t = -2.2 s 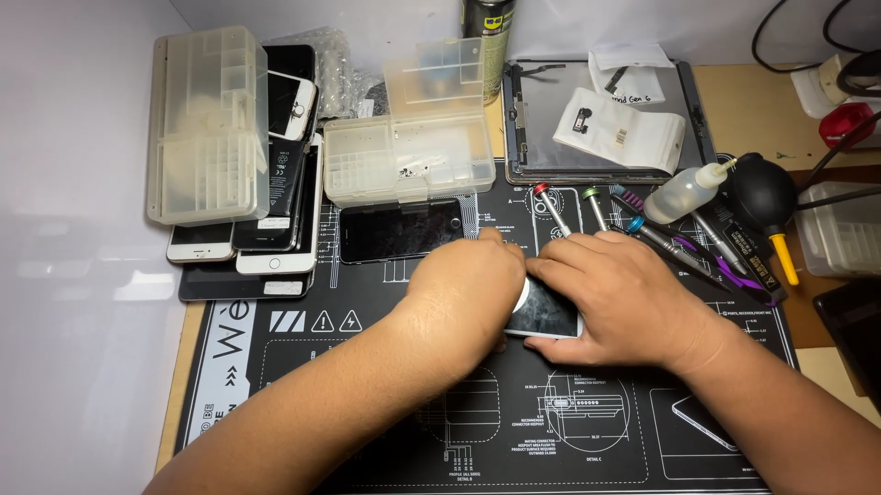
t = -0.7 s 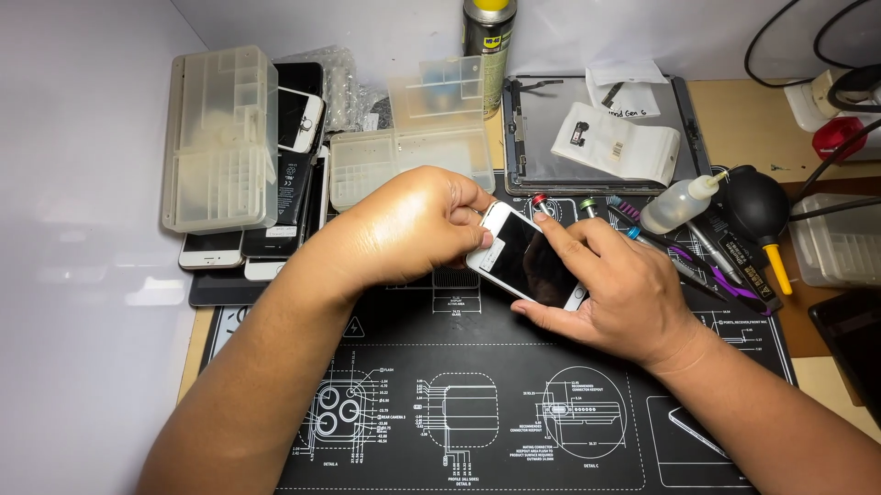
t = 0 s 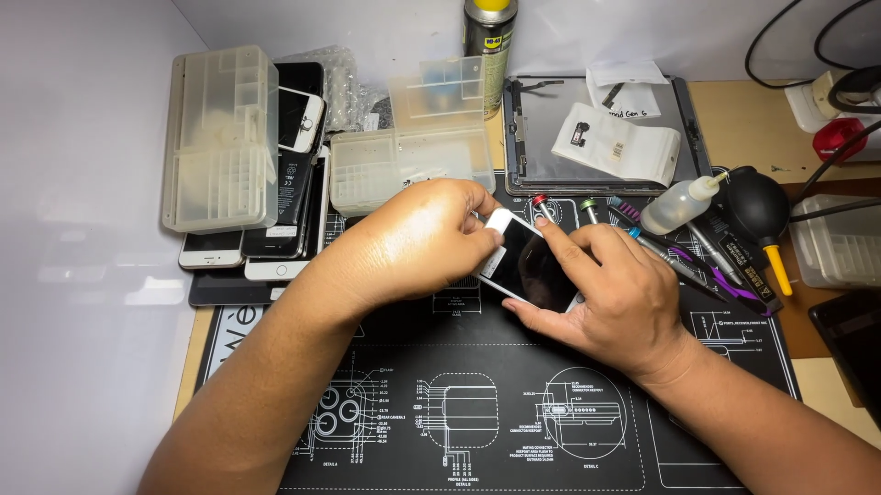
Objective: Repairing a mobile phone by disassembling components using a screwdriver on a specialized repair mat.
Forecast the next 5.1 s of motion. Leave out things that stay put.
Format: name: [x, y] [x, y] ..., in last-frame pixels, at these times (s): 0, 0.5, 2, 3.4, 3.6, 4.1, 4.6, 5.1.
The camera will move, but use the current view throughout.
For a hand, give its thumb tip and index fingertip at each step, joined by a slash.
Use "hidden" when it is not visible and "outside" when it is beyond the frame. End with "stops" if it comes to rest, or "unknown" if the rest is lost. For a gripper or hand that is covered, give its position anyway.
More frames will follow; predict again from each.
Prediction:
white smartphone: [531, 264] [563, 222] [596, 240] [532, 219] [531, 219] [532, 224] [589, 367] [596, 376]
silver screwdriver with red cap: [545, 209] hidden hidden hidden hidden hidden [555, 229] [562, 201]
left hand: [489, 240]/[492, 225] [512, 193]/[536, 180] [571, 238]/[586, 218] [568, 229]/[538, 193] [569, 227]/[540, 197] [589, 230]/[531, 168] [596, 356]/[615, 332] [602, 353]/[644, 342]
right hand: [513, 292]/[540, 219] [548, 285]/[620, 181] [651, 279]/[626, 239] [568, 263]/[553, 248] [572, 264]/[555, 254] [553, 278]/[567, 291] [582, 223]/[582, 230] [569, 222]/[571, 209]

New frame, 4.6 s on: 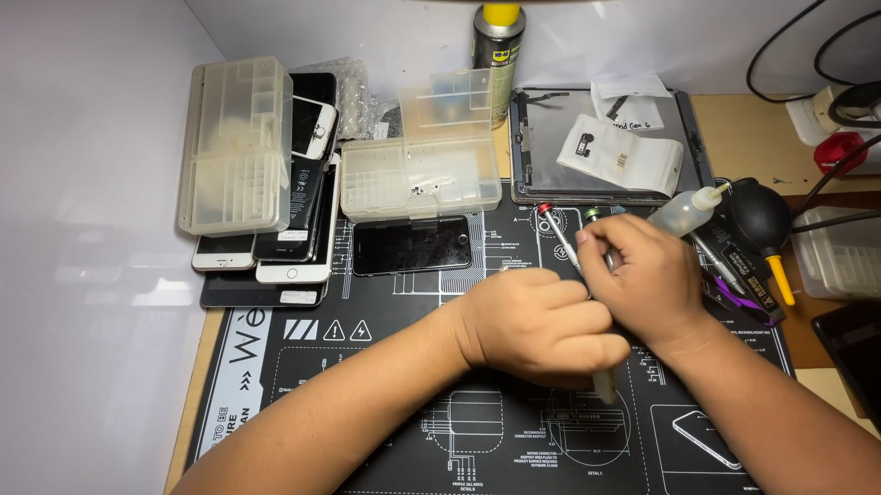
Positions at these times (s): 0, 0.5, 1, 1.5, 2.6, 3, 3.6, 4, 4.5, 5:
white smartphone: [595, 374] [601, 383] [602, 377] [606, 381] [510, 220] [538, 231] stops
silver screwdriver with red cap: [562, 238] [574, 211] [578, 194] [528, 170] [663, 194] [695, 232] [656, 257] [653, 256] [657, 252] [665, 239]
left hand: [602, 363]/[620, 340] [607, 360]/[649, 351] [619, 358]/[658, 342] [615, 358]/[656, 346] [567, 232]/[485, 155] [585, 245]/[533, 181] [585, 241]/[535, 189] [585, 238]/[535, 182] stops
right hand: [588, 233]/[587, 240] [575, 232]/[576, 220] [564, 200]/[562, 191] [521, 174]/[517, 166] [644, 189]/[659, 175] [671, 223]/[697, 203] [624, 252]/[654, 233] [624, 252]/[648, 234] [627, 246]/[655, 228] [632, 232]/[660, 216]

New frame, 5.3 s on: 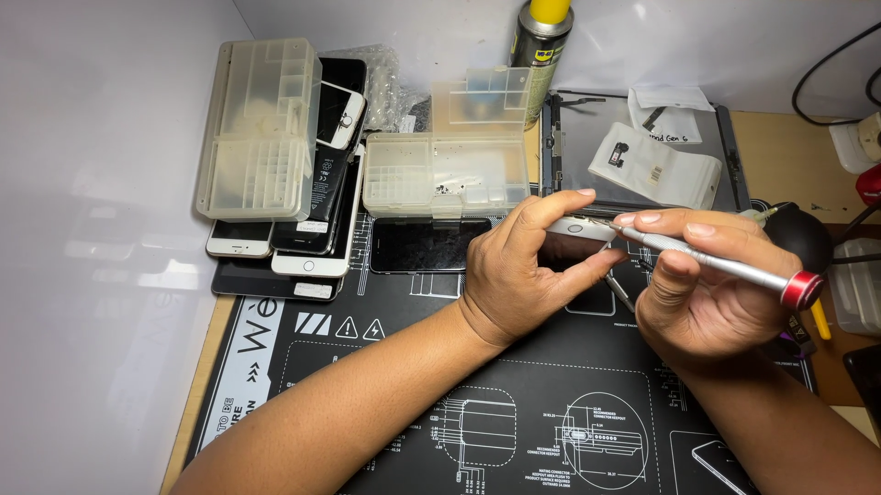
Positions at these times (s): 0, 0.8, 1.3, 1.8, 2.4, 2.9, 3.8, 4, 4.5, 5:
silver screwdriver with red cap: [710, 258] [742, 257] [750, 229] [747, 233] [754, 228] [645, 239] [633, 275] stops
silver screwdriver with black cap: [733, 275] [733, 275] [733, 275] [733, 275] [733, 275] [733, 275] [733, 275] [740, 280] [744, 281] [780, 272]
left hand: [619, 250]/[582, 194] [604, 242]/[574, 192] [603, 236]/[590, 211] [600, 230]/[597, 216] [600, 227]/[598, 215] [603, 236]/[603, 224] stops
right hand: [677, 250]/[705, 236] [684, 239]/[722, 233] [714, 225]/[738, 213] [712, 226]/[731, 213] [728, 226]/[743, 214] [644, 258]/[656, 254] [733, 282]/[761, 305] [755, 285]/[766, 294] [730, 272]/[775, 278] [765, 245]/[795, 251]

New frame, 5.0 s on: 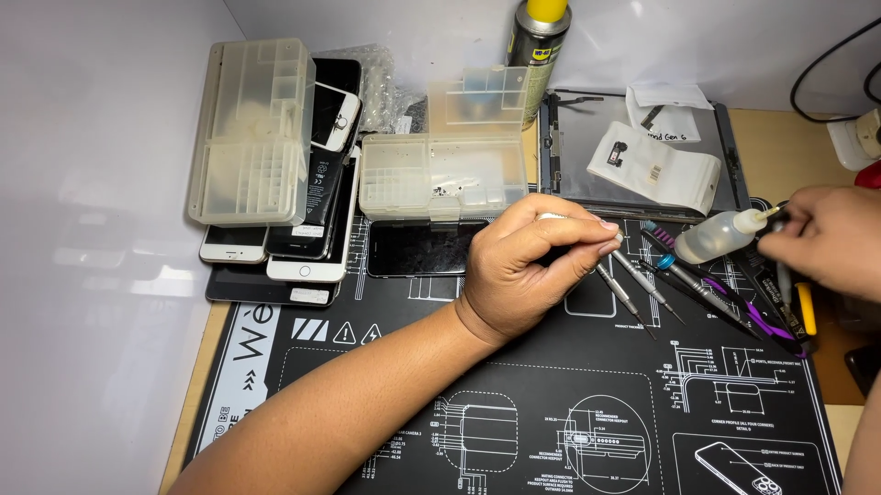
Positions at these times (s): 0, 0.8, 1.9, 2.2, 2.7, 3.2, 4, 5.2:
white smartphone: [562, 249] [568, 242] [567, 239] [566, 238] [567, 239] [567, 233] [534, 229] [564, 250]
silver screwdriver with black cap: [783, 272] [792, 204] [737, 245] [736, 242] [738, 240] [729, 239] [619, 293] [683, 265]
left hand: [609, 243]/[609, 230] [614, 245]/[606, 238] [609, 243]/[598, 238] [610, 246]/[598, 238] [614, 245]/[601, 238] [607, 236]/[587, 228] [565, 206]/[520, 160] [609, 252]/[557, 190]
right hand: [766, 243]/[796, 250] [837, 201]/[752, 205] [691, 228]/[848, 215] [691, 225]/[838, 215] [687, 223]/[833, 216] [677, 229]/[839, 214] [613, 309]/[644, 320] [648, 276]/[638, 278]

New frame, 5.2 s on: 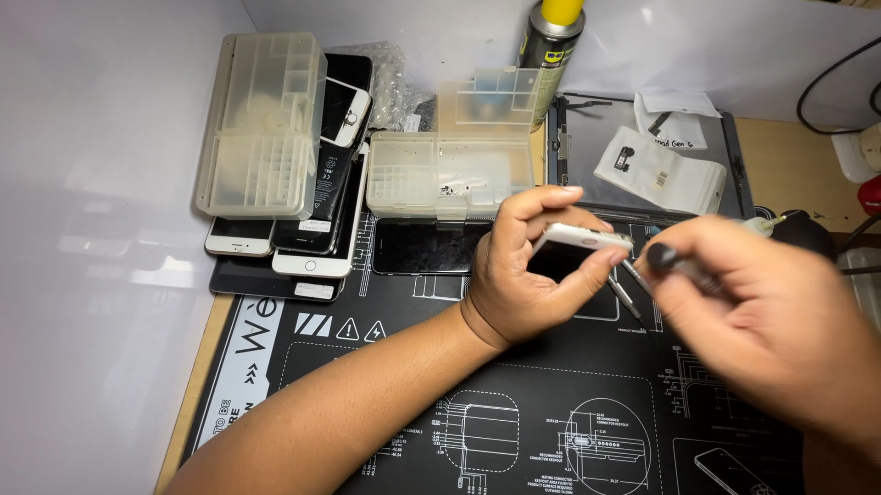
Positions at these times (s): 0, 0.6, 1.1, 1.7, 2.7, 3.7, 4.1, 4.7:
white smartphone: [573, 253] [601, 272] [599, 273] [597, 268] [584, 259] stops
silver screwdriver with black cap: [691, 272] [691, 261] [687, 262] [682, 258] [752, 189] [768, 226] [770, 224] [768, 215]
left hand: [618, 257]/[568, 193] [644, 285]/[624, 251] [644, 285]/[628, 252] [642, 279]/[623, 245] [620, 250]/[607, 239] [625, 258]/[617, 238] [626, 261]/[616, 239] [625, 263]/[622, 244]
right hand: [656, 282]/[646, 284] [673, 257]/[656, 267] [669, 260]/[652, 266] [663, 252]/[649, 257] [737, 194]/[703, 190] [696, 219]/[875, 214] [697, 216]/outside [686, 219]/outside

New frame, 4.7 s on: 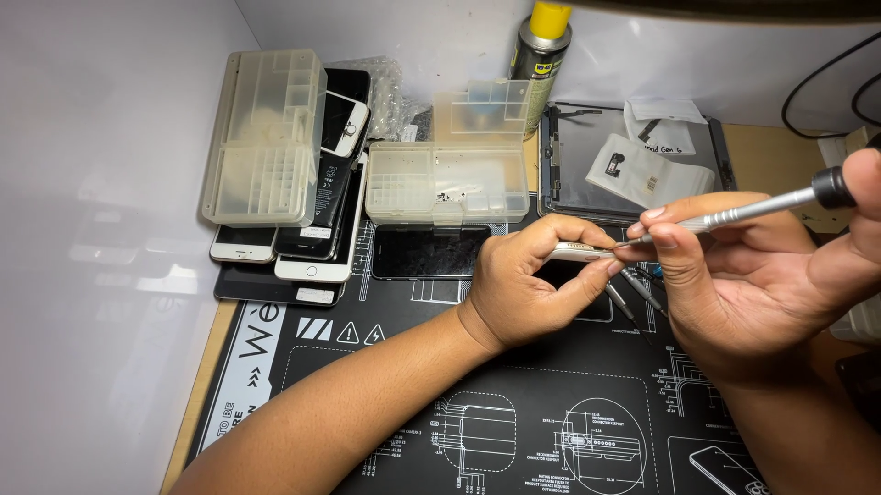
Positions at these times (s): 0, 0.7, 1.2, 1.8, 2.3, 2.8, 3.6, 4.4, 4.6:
left hand: [610, 263]/[606, 245] [618, 267]/[612, 246] [618, 267]/[609, 245] [621, 272]/[614, 249] stops
right hand: [664, 220]/[854, 163] [654, 225]/[857, 164] [655, 213]/[853, 136] [665, 216]/[838, 124] [663, 224]/[831, 134] [691, 221]/[840, 141] [675, 228]/[825, 169] [692, 232]/[831, 150] [670, 216]/[830, 146]

